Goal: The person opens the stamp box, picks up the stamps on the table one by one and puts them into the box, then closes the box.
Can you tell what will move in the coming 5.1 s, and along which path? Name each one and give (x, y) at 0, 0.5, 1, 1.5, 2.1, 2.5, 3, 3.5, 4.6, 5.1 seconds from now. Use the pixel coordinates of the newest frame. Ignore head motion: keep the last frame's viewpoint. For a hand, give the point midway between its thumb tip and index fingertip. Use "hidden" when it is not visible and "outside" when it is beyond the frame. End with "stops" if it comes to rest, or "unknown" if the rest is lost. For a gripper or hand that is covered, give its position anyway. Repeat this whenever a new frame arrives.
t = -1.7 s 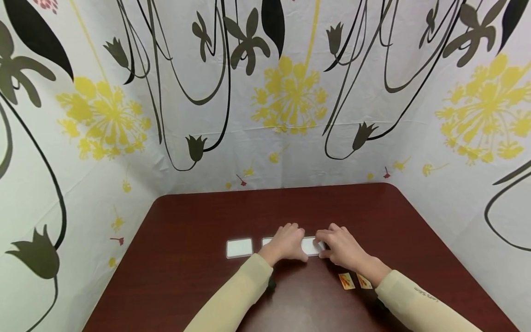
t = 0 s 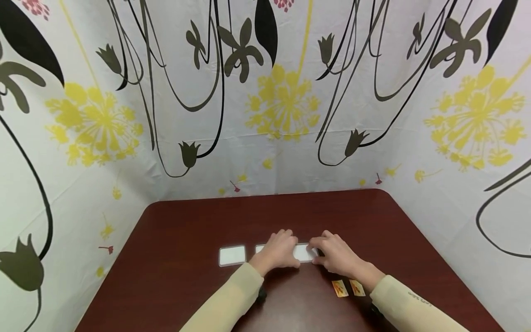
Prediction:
clear plastic box lid: (304, 252) (306, 248) (305, 236) (300, 226) stops
left hand: (301, 258) (300, 252) (300, 239) (297, 227) (298, 227) (299, 228) (299, 228) (297, 226) (279, 226) (272, 239)
right hand: (314, 256) (316, 251) (313, 240) (310, 229) (308, 227) (310, 229) (309, 229) (308, 227) (293, 230) (284, 242)

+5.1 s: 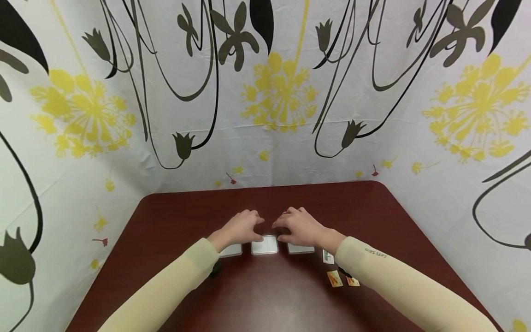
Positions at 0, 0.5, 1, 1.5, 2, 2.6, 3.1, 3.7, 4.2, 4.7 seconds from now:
left hand: (268, 231) (265, 242) (265, 248) stops
right hand: (280, 234) (276, 244) (276, 247) stops

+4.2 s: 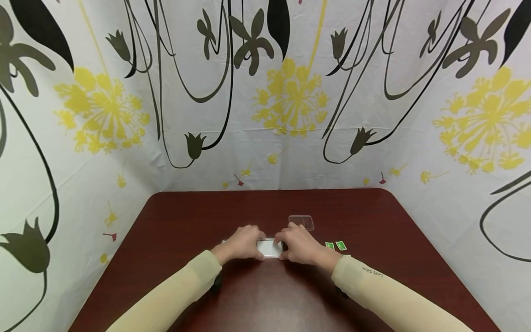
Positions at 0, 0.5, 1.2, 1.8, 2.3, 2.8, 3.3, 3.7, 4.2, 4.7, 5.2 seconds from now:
clear plastic box lid: (270, 248) (270, 248) (270, 244) (270, 233) (269, 227) stops
left hand: (270, 252) (270, 251) (270, 245) (268, 236) (267, 229) (266, 222) stops
right hand: (282, 252) (282, 251) (282, 247) (281, 238) (280, 231) (279, 224) stops

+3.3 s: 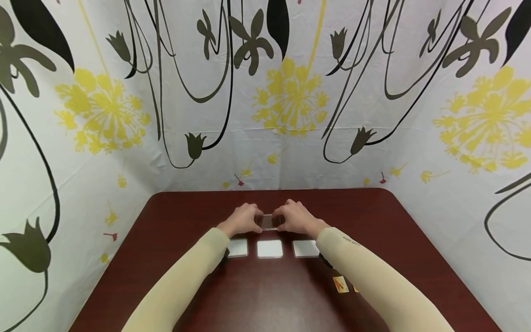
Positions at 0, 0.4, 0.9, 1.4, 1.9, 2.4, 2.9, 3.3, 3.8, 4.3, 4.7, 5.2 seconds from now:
left hand: (268, 223) (268, 225) (268, 225) (268, 225) (267, 224) (263, 222) (255, 224) (246, 227) (238, 240) (235, 248) (235, 253) (235, 254)
right hand: (280, 224) (280, 226) (281, 227) (280, 226) (280, 225) (280, 221) (277, 223) (266, 227) (253, 241) (248, 251) (246, 255) (245, 256)

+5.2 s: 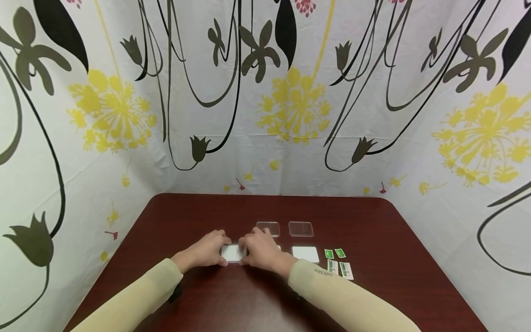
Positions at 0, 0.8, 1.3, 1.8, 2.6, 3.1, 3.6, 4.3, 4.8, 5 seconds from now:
clear plastic box lid: (233, 253) (233, 253) (233, 252) (233, 252) (234, 251) (235, 240) (233, 231) (233, 222) stops
left hand: (235, 256) (235, 256) (234, 256) (234, 256) (236, 254) (236, 245) (234, 232) (233, 223) (236, 224) (236, 227)
right hand: (245, 258) (245, 259) (245, 258) (245, 258) (245, 256) (245, 247) (244, 236) (244, 227) stops

